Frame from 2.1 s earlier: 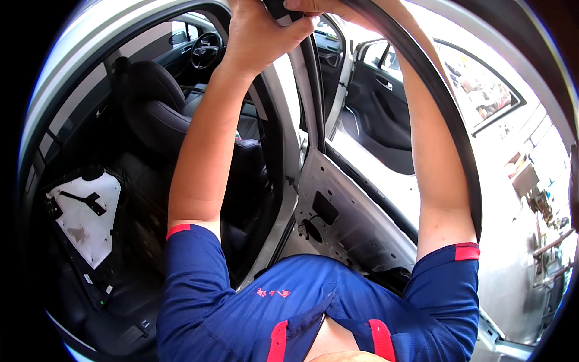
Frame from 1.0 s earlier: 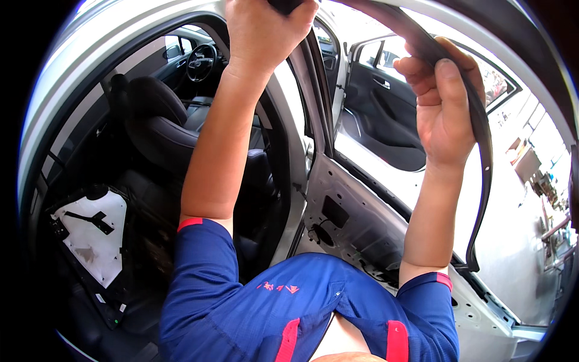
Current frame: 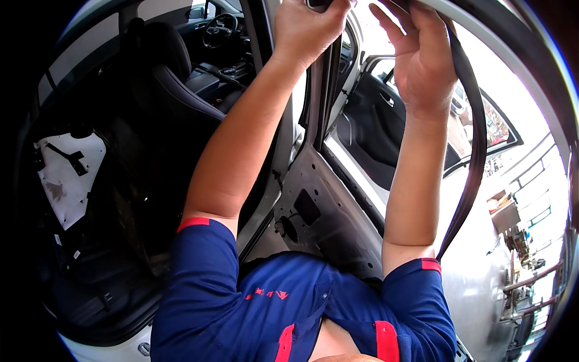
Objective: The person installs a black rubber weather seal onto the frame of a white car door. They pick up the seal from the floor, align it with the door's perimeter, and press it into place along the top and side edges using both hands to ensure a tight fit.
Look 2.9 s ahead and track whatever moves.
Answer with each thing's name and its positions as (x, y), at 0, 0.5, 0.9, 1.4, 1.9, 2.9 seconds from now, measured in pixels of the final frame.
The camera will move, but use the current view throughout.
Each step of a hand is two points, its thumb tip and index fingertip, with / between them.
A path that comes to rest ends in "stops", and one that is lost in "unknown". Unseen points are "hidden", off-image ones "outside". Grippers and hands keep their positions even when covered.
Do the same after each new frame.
black rubber weather seal: (455, 50) (422, 38) (417, 30) (420, 40) (413, 57) (411, 46)
left hand: outside (353, 12)/outside (350, 7)/outside outside (339, 4)/outside outside
right hand: (409, 8)/outside (369, 11)/(363, 2) (371, 11)/(364, 7) (359, 10)/outside (348, 14)/(349, 7) (347, 15)/(350, 3)

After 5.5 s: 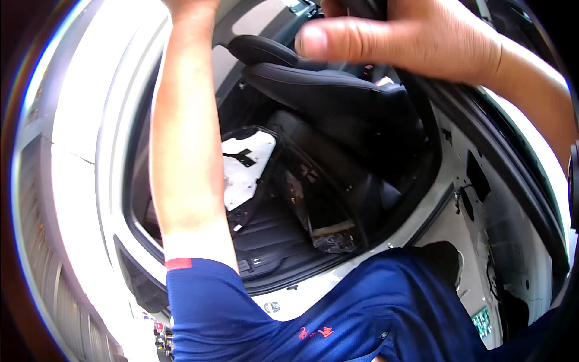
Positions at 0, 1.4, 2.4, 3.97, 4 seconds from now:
black rubber weather seal: (452, 104) (188, 18) outside outside outside
right hand: (267, 115)/outside outside outside outside outside

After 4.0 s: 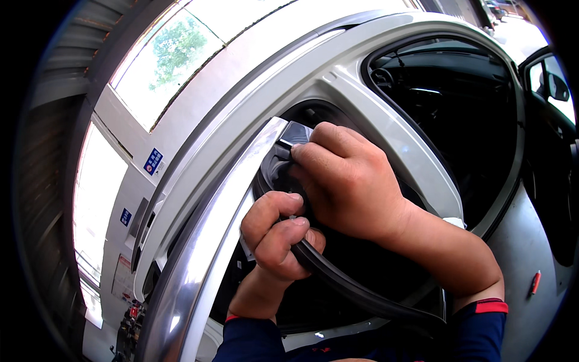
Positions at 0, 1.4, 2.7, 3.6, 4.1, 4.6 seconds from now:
black rubber weather seal: (312, 256) (314, 259) (273, 261) (247, 265) (243, 281) (240, 278)
left hand: (315, 225)/(296, 218) (313, 214)/(291, 204) (362, 174)/(329, 130) (387, 198)/(356, 142) (407, 219)/(383, 158) (418, 224)/(390, 166)
right hand: (305, 173)/(300, 158) (329, 177)/(325, 162) (381, 214)/(377, 192) (411, 229)/(413, 213) (422, 238)/(432, 233) (428, 237)/(440, 231)

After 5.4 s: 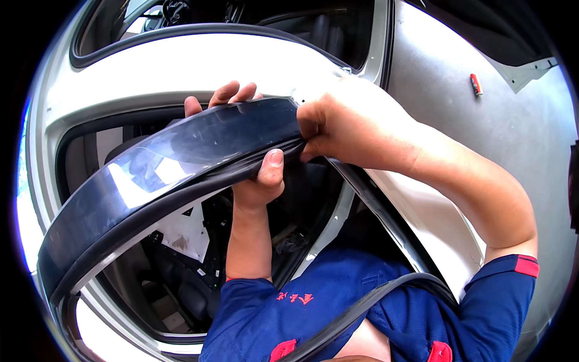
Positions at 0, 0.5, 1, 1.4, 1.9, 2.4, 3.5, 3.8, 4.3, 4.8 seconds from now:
black rubber weather seal: hidden hidden (85, 351) hidden hidden (94, 361) hidden hidden hidden (79, 341)
left hand: (283, 153)/(188, 99) (280, 148)/(192, 99) (263, 170)/(171, 110) (265, 168)/(173, 109) (270, 171)/(176, 108) (271, 186)/(175, 104) (272, 168)/(189, 101) (280, 167)/(184, 105) (304, 151)/(202, 101) (330, 149)/(247, 91)
right hand: (314, 149)/(322, 135) (311, 167)/(304, 146) (302, 163)/(301, 153) (297, 171)/(289, 157) (306, 181)/(275, 163) (300, 189)/(261, 167) (305, 165)/(301, 150) (317, 153)/(318, 143) (322, 145)/(320, 127) (335, 137)/(327, 122)

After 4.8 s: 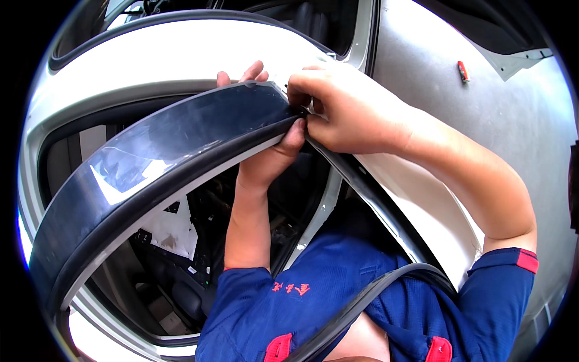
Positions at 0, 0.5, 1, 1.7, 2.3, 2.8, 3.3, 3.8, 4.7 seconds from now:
black rubber weather seal: hidden hidden outside outside (144, 352) (139, 250) (154, 282) (159, 283) (131, 328)
left hand: (309, 127)/(222, 72) (310, 120)/(288, 79) (153, 293)/(129, 302) unknown
right hand: (315, 114)/(305, 99) (311, 116)/(304, 102) (108, 265)/(82, 259) (60, 285)/(47, 276) unknown

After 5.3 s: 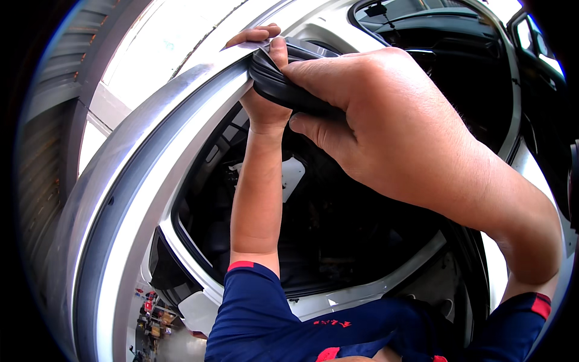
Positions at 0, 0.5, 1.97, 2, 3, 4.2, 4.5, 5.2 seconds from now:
black rubber weather seal: (312, 98) (247, 96) (545, 250) (546, 265) outside hidden hidden hidden
left hand: (282, 42)/(260, 32) (297, 60)/(226, 29) (293, 26)/outside (292, 24)/outside unknown
right hand: (324, 122)/(316, 96) (308, 104)/(296, 71) (315, 278)/(410, 200) (283, 312)/(390, 227) (242, 284)/(312, 206) unknown

